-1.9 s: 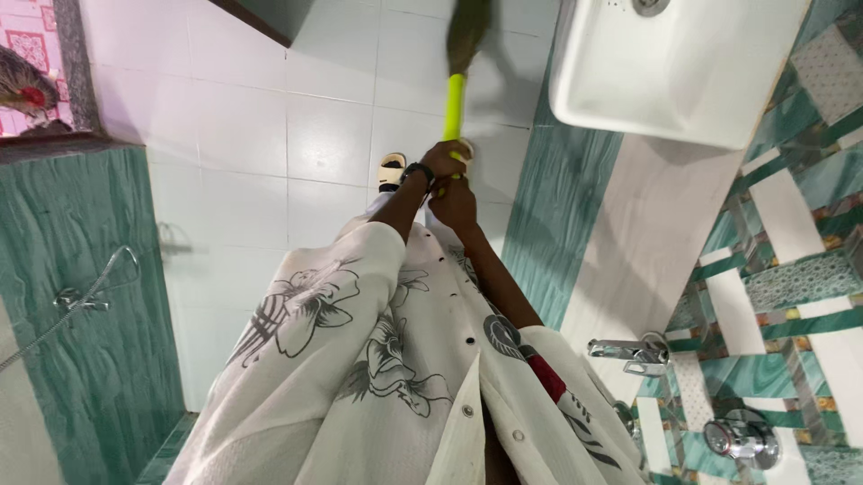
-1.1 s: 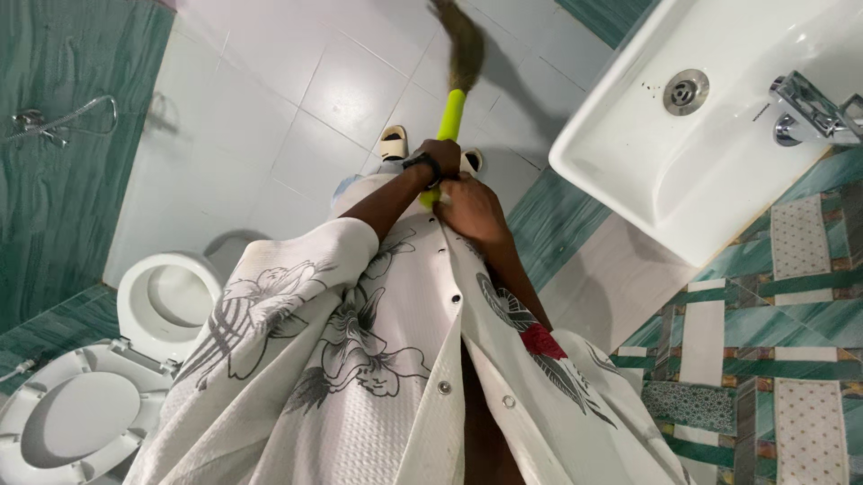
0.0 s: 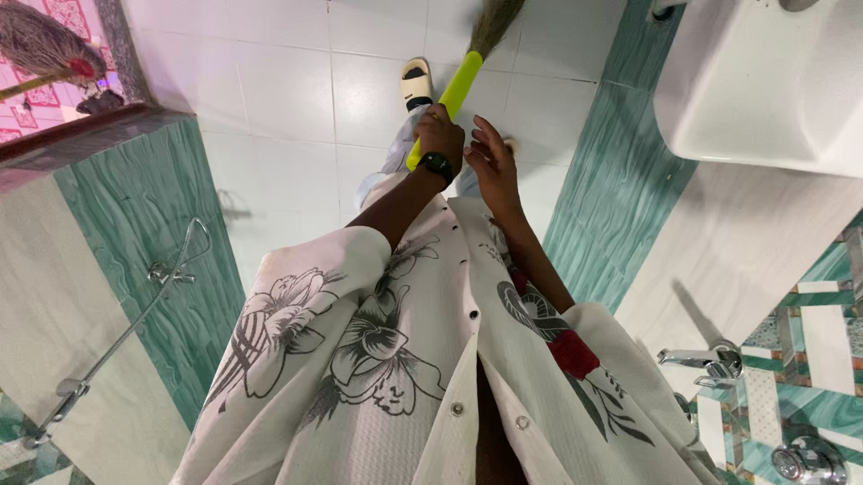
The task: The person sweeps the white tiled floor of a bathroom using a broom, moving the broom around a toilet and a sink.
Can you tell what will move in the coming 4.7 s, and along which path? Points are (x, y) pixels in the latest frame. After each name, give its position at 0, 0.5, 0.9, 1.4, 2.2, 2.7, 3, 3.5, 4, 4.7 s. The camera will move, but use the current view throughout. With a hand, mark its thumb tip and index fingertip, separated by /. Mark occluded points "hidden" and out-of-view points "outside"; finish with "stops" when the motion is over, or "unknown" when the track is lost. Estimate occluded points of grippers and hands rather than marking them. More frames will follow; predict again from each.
grass broom with neon yellow handle: (472, 62) (496, 120) (541, 195) (529, 189) (536, 39) (447, 64) (449, 67) (476, 106) (427, 137) (321, 184)
left hand: (455, 150)/(439, 134) (476, 207)/(482, 184) (493, 252)/(501, 235) (479, 235)/(486, 221) (519, 203)/(537, 175) (492, 158)/(496, 142) (539, 170)/(545, 149) (510, 189)/(508, 175) (555, 211)/(560, 192) (438, 228)/(435, 212)
right hand: (472, 150)/(479, 123) (485, 170)/(470, 175) (512, 219)/(503, 217) (490, 195)/(489, 201) (529, 131)/(520, 130) (489, 111)/(481, 116) (541, 118)/(527, 122) (508, 180)/(497, 160) (530, 154)/(527, 161) (421, 190)/(413, 183)

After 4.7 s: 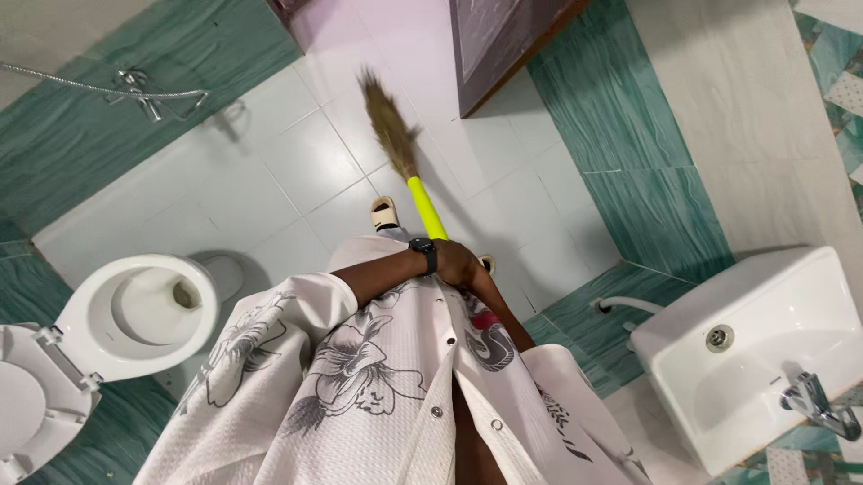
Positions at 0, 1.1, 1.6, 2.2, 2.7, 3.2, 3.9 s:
grass broom with neon yellow handle: (414, 182) (381, 25) (395, 4) outside (374, 4) outside (328, 61)
left hand: (463, 285)/(466, 275) (434, 135)/(447, 99) (411, 95)/(421, 73) outside (430, 50)/(419, 66) (452, 47)/(460, 31) (415, 99)/(415, 101)
right hand: (464, 254)/(458, 246) (432, 127)/(427, 113) (409, 80)/(409, 63) (421, 5)/outside (421, 80)/(409, 66) (433, 73)/(428, 61) (400, 132)/(396, 130)

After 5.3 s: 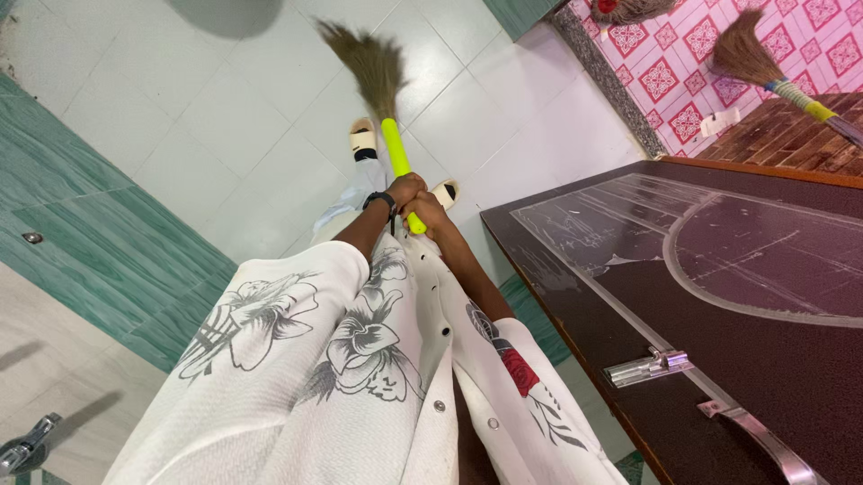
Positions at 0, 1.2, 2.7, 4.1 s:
grass broom with neon yellow handle: (388, 124) (318, 50) (184, 67) (23, 25)
left hand: (426, 184)/(429, 188) (348, 138)/(355, 142) (260, 95)/(271, 100) (124, 14)/(139, 14)
right hand: (403, 214)/(402, 208) (316, 165)/(314, 154) (242, 134)/(242, 134) (125, 50)/(126, 53)

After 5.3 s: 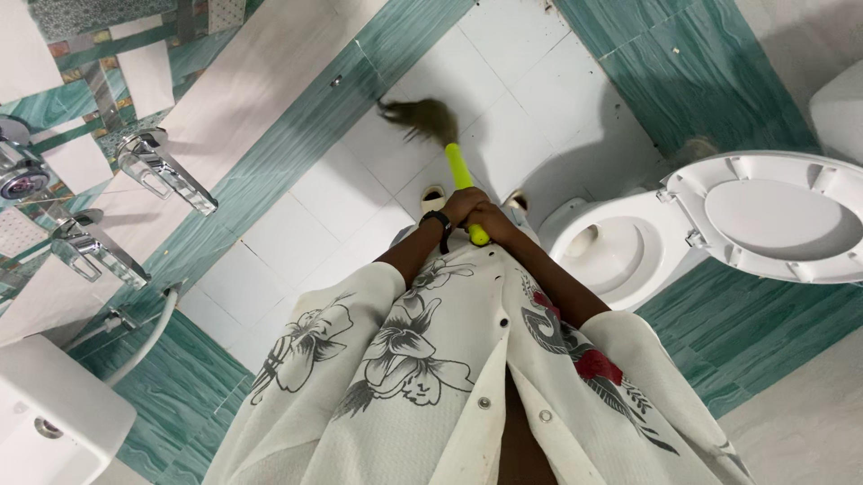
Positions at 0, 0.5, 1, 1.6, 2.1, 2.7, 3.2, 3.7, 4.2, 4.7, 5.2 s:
grass broom with neon yellow handle: (453, 150) (448, 150) (542, 66) (557, 126) (487, 105) (491, 109) (375, 186) (357, 244) (264, 255) (332, 286) (241, 288)
left hand: (486, 196)/(490, 203) (510, 168)/(515, 177) (542, 134)/(550, 142) (565, 144)/(574, 153) (557, 155)/(551, 159) (527, 156)/(534, 164) (473, 206)/(470, 195) (424, 230)/(418, 223) (350, 218)/(344, 216) (363, 215)/(363, 214) (310, 233)/(304, 230)
right hand: (467, 218)/(462, 218) (511, 192)/(506, 195) (538, 167)/(532, 170) (555, 176)/(551, 181) (556, 182)/(547, 184) (523, 197)/(520, 196) (480, 230)/(481, 228) (430, 244)/(431, 243) (365, 233)/(366, 229) (355, 224)/(352, 225) (314, 247)/(311, 248)

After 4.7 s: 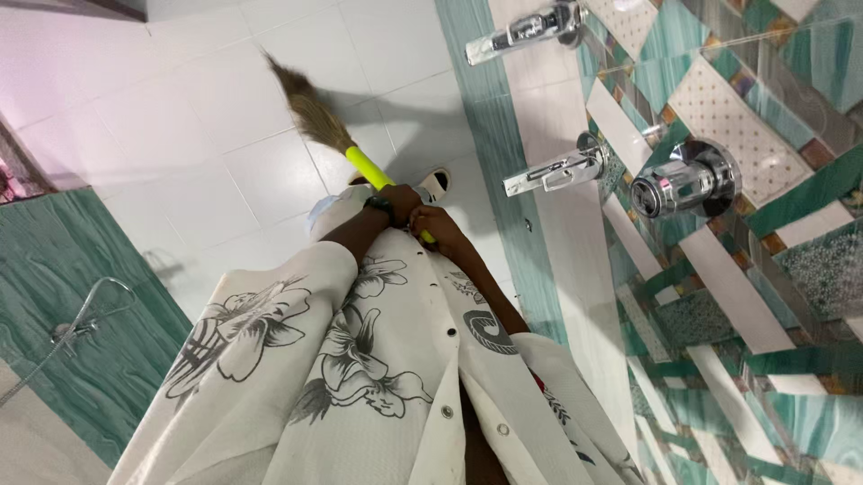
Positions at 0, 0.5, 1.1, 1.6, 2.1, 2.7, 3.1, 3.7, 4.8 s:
grass broom with neon yellow handle: (353, 154) (391, 47) outside outside outside outside outside outside (136, 128)
left hand: (415, 217)/(415, 213) (420, 165)/(426, 160) (329, 88)/(332, 75) (326, 72)/(329, 57) outside outside outside outside (244, 69)/(235, 66)
right hand: (414, 227)/(413, 223) (408, 182)/(409, 177) (323, 96)/(318, 90) (302, 61)/(303, 57) outside outside outside outside (230, 64)/(222, 63)

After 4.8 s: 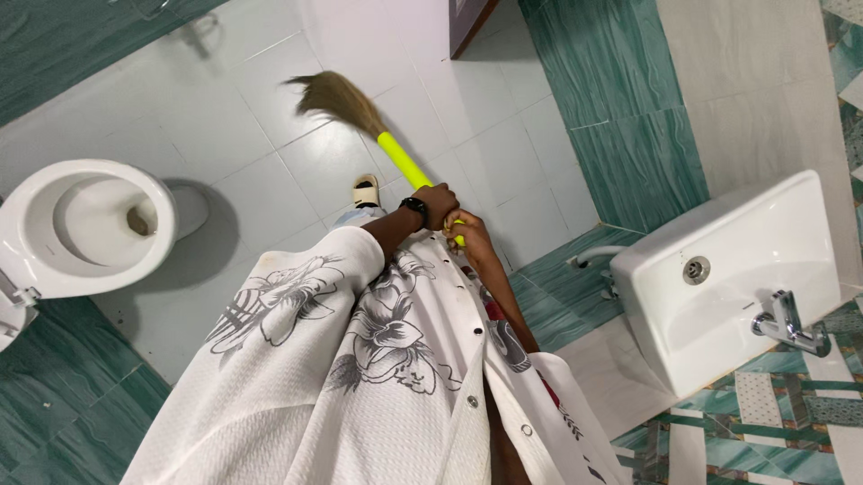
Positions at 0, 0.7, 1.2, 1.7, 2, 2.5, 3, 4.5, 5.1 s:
grass broom with neon yellow handle: (386, 139) (337, 123) (378, 54) outside outside outside outside (264, 16) (282, 103)
left hand: (445, 225)/(446, 214) (406, 193)/(410, 188) (418, 134)/(421, 129) (448, 30)/(455, 22) outside outside outside (382, 36)/(382, 33) (371, 87)/(370, 83)
right hand: (451, 233)/(451, 227) (415, 201)/(413, 194) (417, 134)/(417, 128) (449, 32)/(447, 22) outside outside outside (400, 55)/(385, 42) (379, 83)/(360, 76)

